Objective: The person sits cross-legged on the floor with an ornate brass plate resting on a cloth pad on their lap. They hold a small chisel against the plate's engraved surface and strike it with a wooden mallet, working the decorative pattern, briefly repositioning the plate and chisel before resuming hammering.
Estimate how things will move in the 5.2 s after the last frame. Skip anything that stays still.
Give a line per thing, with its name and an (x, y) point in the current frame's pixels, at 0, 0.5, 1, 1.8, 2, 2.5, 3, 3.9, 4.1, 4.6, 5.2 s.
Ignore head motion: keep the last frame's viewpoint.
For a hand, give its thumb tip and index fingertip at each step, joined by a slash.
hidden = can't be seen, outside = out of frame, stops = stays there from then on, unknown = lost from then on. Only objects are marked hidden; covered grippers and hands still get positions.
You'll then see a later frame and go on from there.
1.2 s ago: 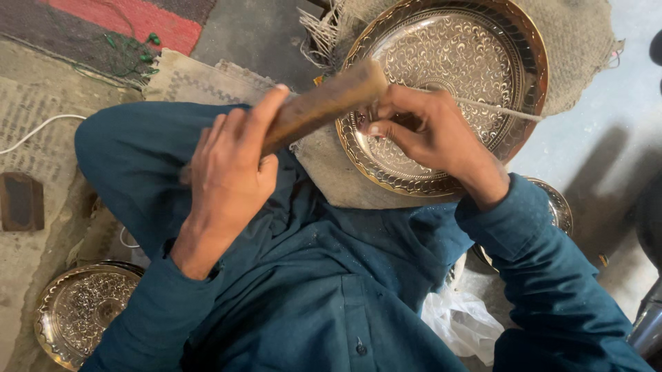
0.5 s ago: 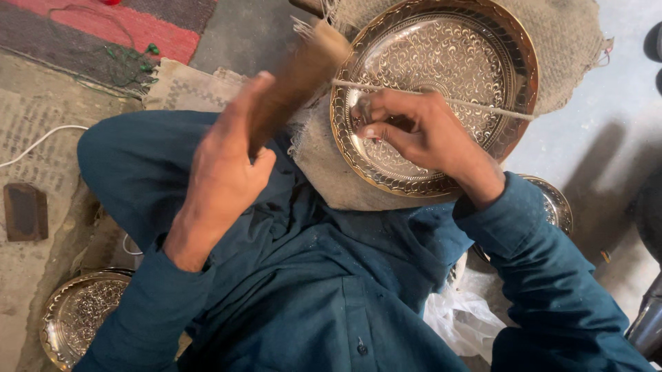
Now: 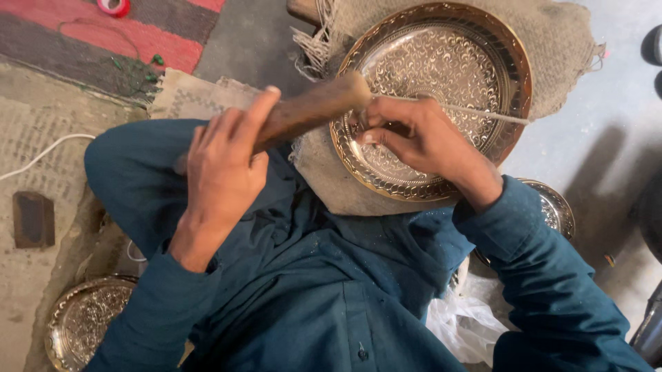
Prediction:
wooden stick mallet: (281, 124) (270, 122) (283, 124) (268, 125) (277, 121) (284, 102) (279, 118) (262, 171) (269, 146) (306, 83) (329, 64)
small metal chisel: (362, 118) (361, 117) (361, 118) (369, 113) (368, 115) (369, 114) (370, 114) (409, 118) stops
left hand: (264, 152)/(268, 89) (255, 156)/(261, 95) (267, 161)/(263, 100) (259, 168)/(251, 112) (267, 165)/(259, 105) (264, 148)/(276, 77) (261, 143)/(272, 76) (268, 208)/(262, 166) (269, 188)/(265, 142) (269, 113)/(313, 50) (283, 67)/(352, 24)
right hand: (366, 136)/(363, 123) (364, 136)/(362, 124) (366, 139)/(365, 129) (368, 133)/(368, 117) (367, 135)/(369, 120) (366, 135)/(373, 120) (369, 131)/(372, 122) (396, 127)/(406, 109) (393, 130)/(407, 114) (390, 129)/(408, 114) (385, 126)/(404, 111)

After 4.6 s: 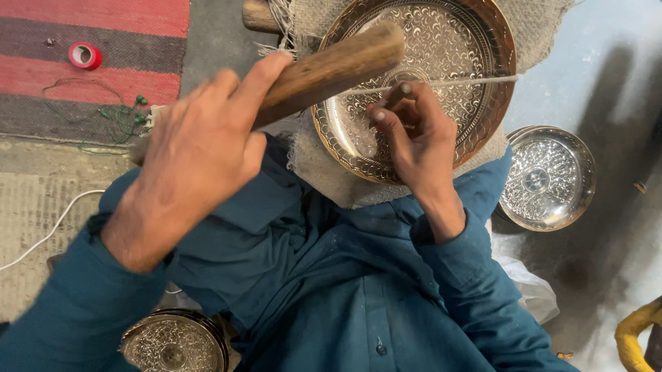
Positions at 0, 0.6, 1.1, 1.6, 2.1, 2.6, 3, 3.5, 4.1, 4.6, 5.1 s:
wooden stick mallet: (281, 91) (298, 68) (265, 77) (296, 58) (297, 43) (304, 44) (278, 71) (302, 54) (278, 76) (259, 230) (304, 277)
small metal chisel: (393, 99) (391, 97) (389, 100) (388, 98) (388, 98) (385, 98) (385, 98) (383, 100) (382, 100) (577, 106) (523, 84)
left hand: (253, 129)/(279, 56) (254, 82)/(310, 21) (252, 85)/(299, 22) (253, 82)/(292, 23) (262, 81)/(300, 10) (246, 74)/(292, 32) (253, 82)/(290, 29) (256, 89)/(290, 28) (255, 92)/(294, 27) (253, 259)/(260, 218) (302, 203)/(298, 187)
right hand: (379, 111)/(393, 93) (373, 110)/(388, 90) (373, 110)/(386, 84) (373, 112)/(385, 91) (371, 112)/(384, 87) (371, 112)/(382, 87) (372, 111)/(384, 85) (371, 111)/(379, 85) (372, 111)/(376, 88) (549, 111)/(565, 102) (498, 84)/(502, 63)

